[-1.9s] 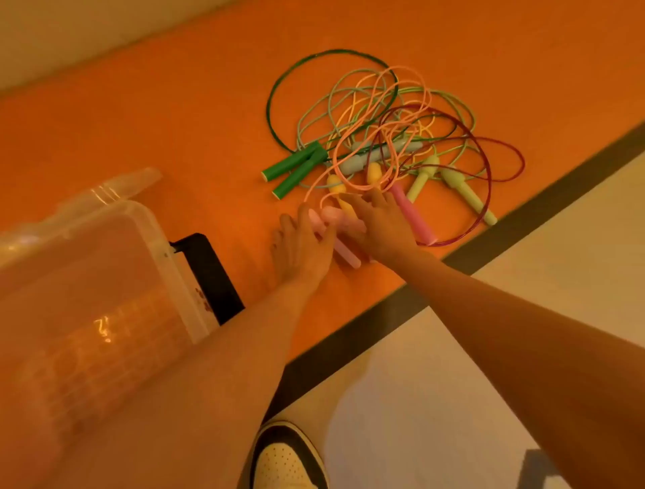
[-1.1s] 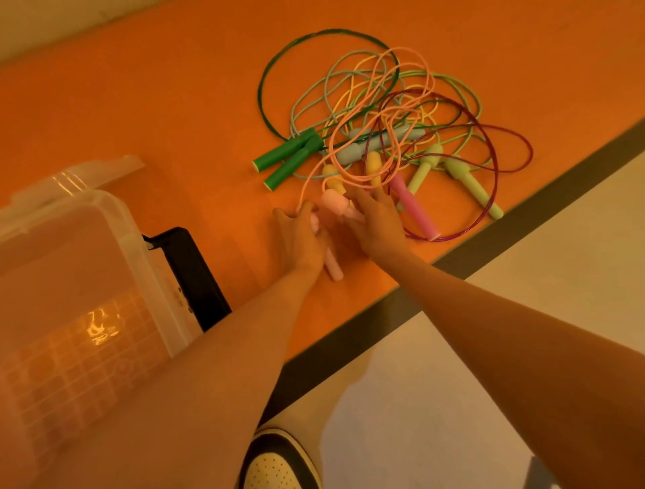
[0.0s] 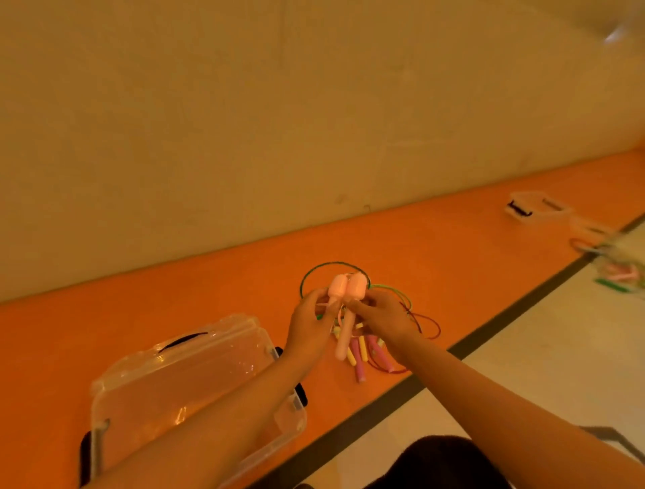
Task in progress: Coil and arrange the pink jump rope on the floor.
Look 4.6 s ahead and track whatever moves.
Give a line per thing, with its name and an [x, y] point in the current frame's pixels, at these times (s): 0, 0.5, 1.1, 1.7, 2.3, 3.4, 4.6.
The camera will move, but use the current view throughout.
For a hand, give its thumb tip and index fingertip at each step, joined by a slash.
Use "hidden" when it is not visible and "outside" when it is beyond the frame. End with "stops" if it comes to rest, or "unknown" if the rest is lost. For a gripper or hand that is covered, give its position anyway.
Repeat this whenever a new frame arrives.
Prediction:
light pink jump rope: [346, 294] [327, 294] [309, 309] [319, 299] [310, 302] [250, 256] [242, 260]
left hand: [337, 298]/[337, 289] [325, 305]/[319, 273] [298, 323]/[304, 284] [322, 318]/[313, 297] [304, 324]/[291, 299] [253, 276]/[246, 267] [254, 259]/[243, 256]
right hand: [345, 298]/[345, 303] [327, 292]/[343, 298] [314, 290]/[310, 286] [322, 276]/[315, 274] [331, 283]/[324, 289] [353, 284]/[343, 291] [337, 298]/[334, 301]

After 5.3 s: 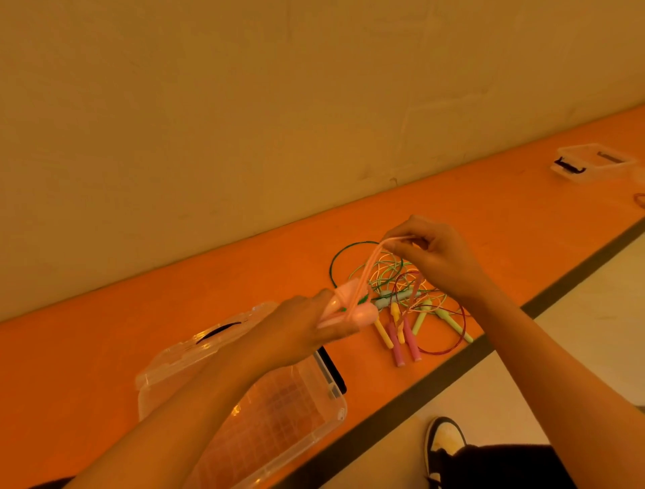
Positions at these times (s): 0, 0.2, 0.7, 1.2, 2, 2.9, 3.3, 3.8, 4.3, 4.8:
light pink jump rope: [352, 308] [366, 328] [368, 330] [371, 339] [359, 341] [280, 254] [275, 263] [360, 322] [371, 320] [355, 326]
left hand: [365, 325]/[344, 305] [373, 353]/[355, 331] [372, 352]/[366, 319] [373, 360]/[388, 295] [367, 368]/[380, 305] [297, 263]/[278, 234] [291, 265]/[274, 248] [371, 335]/[358, 301] [377, 328]/[368, 309] [359, 335]/[354, 306]
right hand: [386, 243]/[382, 242] [380, 250]/[376, 248] [378, 261]/[373, 261] [383, 280]/[377, 283] [395, 256]/[390, 260] [375, 306]/[372, 306] [353, 322]/[356, 321] [360, 262]/[362, 267] [378, 264]/[380, 276] [425, 248]/[417, 250]

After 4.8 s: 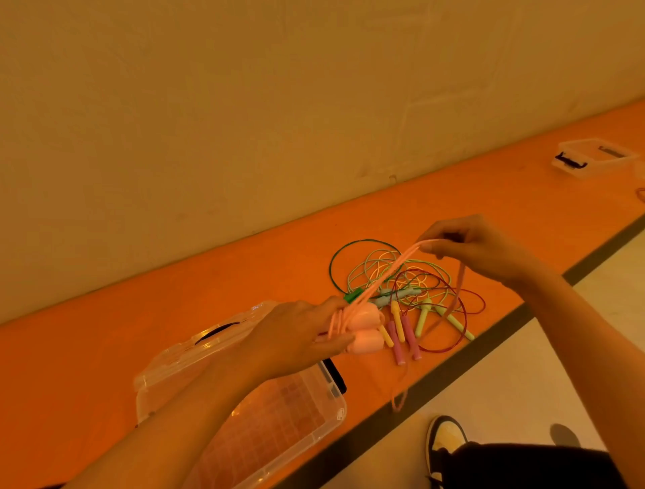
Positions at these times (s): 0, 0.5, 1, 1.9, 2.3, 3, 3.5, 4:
light pink jump rope: [353, 326] [372, 345] [340, 323] [369, 349] [365, 342] [308, 273] [262, 264] [297, 291]
left hand: [356, 334]/[352, 305] [380, 357]/[368, 324] [345, 329]/[343, 303] [375, 365]/[391, 306] [369, 372]/[381, 298] [324, 297]/[307, 240] [282, 269]/[261, 243] [294, 281]/[291, 262]
right hand: [424, 246]/[415, 248] [399, 226]/[393, 222] [397, 225]/[396, 225] [372, 240]/[373, 245] [367, 249]/[366, 251] [384, 275]/[377, 285] [329, 348]/[333, 353] [318, 288]/[320, 293]

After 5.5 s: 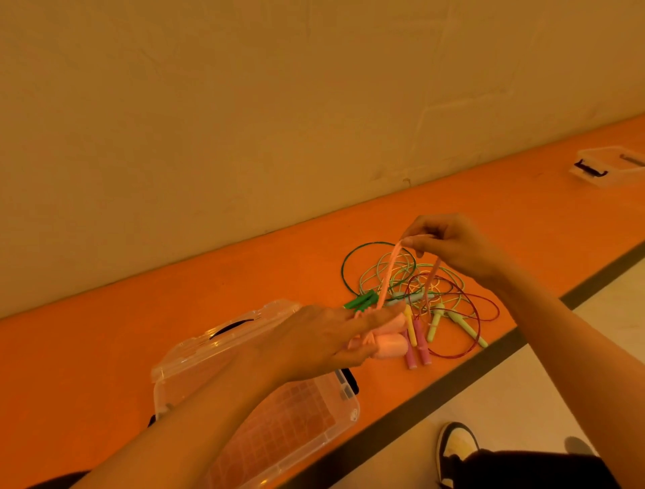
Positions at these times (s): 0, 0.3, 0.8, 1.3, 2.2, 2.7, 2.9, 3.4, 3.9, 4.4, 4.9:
light pink jump rope: [378, 334] [396, 361] [378, 341] [356, 321] [325, 269] [280, 257] [287, 266] [363, 312] [357, 301] [363, 320] [384, 352]
left hand: [380, 342]/[398, 295] [397, 379]/[426, 333] [382, 361]/[395, 297] [360, 342]/[362, 273] [339, 281]/[324, 249] [290, 259]/[272, 248] [297, 272]/[278, 243] [370, 317]/[361, 282] [361, 313]/[351, 270] [368, 334]/[359, 284] [389, 367]/[407, 309]
right hand: [404, 241]/[400, 242] [377, 250]/[375, 250] [402, 265]/[402, 265] [427, 244]/[421, 254] [409, 275]/[401, 280] [353, 332]/[353, 333] [348, 320]/[347, 319] [364, 262]/[366, 275] [392, 266]/[386, 263] [415, 231]/[406, 233] [402, 254]/[400, 259]

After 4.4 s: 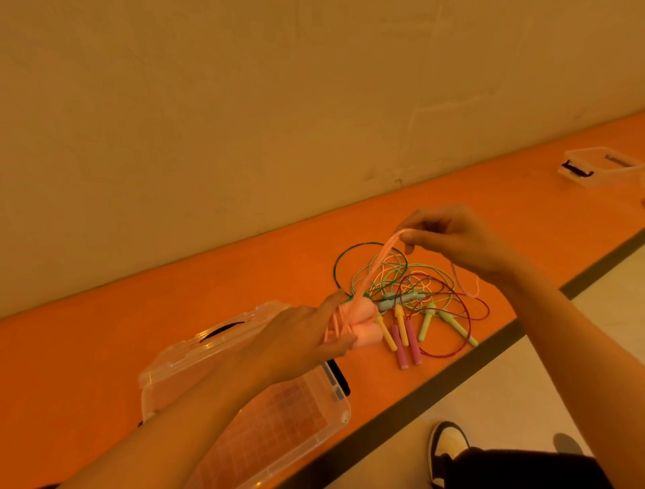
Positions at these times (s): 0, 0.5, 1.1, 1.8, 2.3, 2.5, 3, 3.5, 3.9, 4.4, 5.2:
light pink jump rope: [352, 323] [373, 354] [353, 325] [374, 364] [370, 345] [362, 336] [335, 295] [291, 254] [293, 265] [359, 301] [369, 331]
left hand: [356, 337]/[347, 286] [377, 369]/[395, 311] [359, 344]/[363, 289] [382, 380]/[388, 326] [378, 372]/[372, 316] [371, 364]/[366, 308] [347, 316]/[330, 274] [304, 256]/[278, 248] [299, 259]/[281, 241] [383, 322]/[352, 291] [383, 347]/[373, 288]
right hand: [403, 233]/[393, 235] [390, 256]/[388, 260] [402, 245]/[405, 253] [373, 251]/[379, 255] [383, 259]/[380, 260] [394, 260]/[387, 259] [405, 267]/[398, 272] [379, 312]/[375, 319] [352, 321]/[349, 325] [347, 272]/[345, 280] [387, 248]/[384, 251]

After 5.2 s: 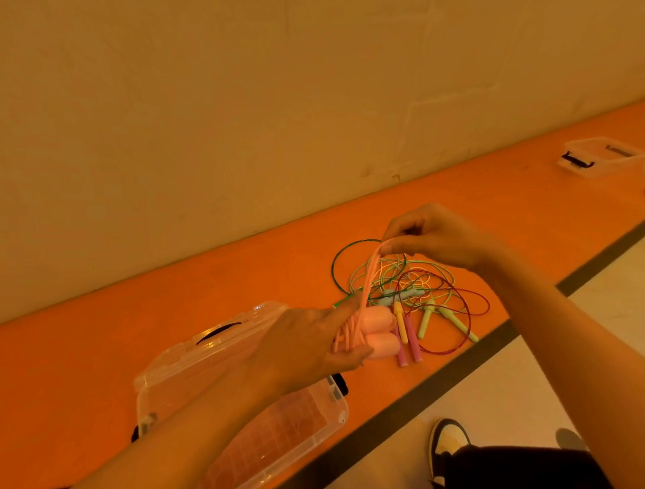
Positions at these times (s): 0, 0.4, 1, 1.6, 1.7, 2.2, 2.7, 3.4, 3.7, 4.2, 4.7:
light pink jump rope: [360, 332] [366, 323] [375, 359] [336, 316] [350, 335] [356, 349] [320, 305] [280, 258] [270, 254] [326, 304] [342, 313]
left hand: [375, 348]/[364, 287] [379, 346]/[377, 264] [387, 391]/[393, 313] [349, 348]/[351, 274] [360, 366]/[368, 290] [363, 379]/[373, 305] [334, 334]/[332, 269] [295, 265]/[280, 235] [290, 257]/[271, 234] [328, 300]/[329, 271] [356, 332]/[342, 290]
right hand: [377, 245]/[374, 249] [367, 242]/[364, 245] [341, 265]/[340, 266] [387, 252]/[378, 261] [381, 240]/[372, 247] [378, 270]/[373, 274] [384, 282]/[374, 286] [359, 313]/[346, 311] [336, 314]/[327, 311] [338, 281]/[331, 279] [343, 280]/[336, 276]

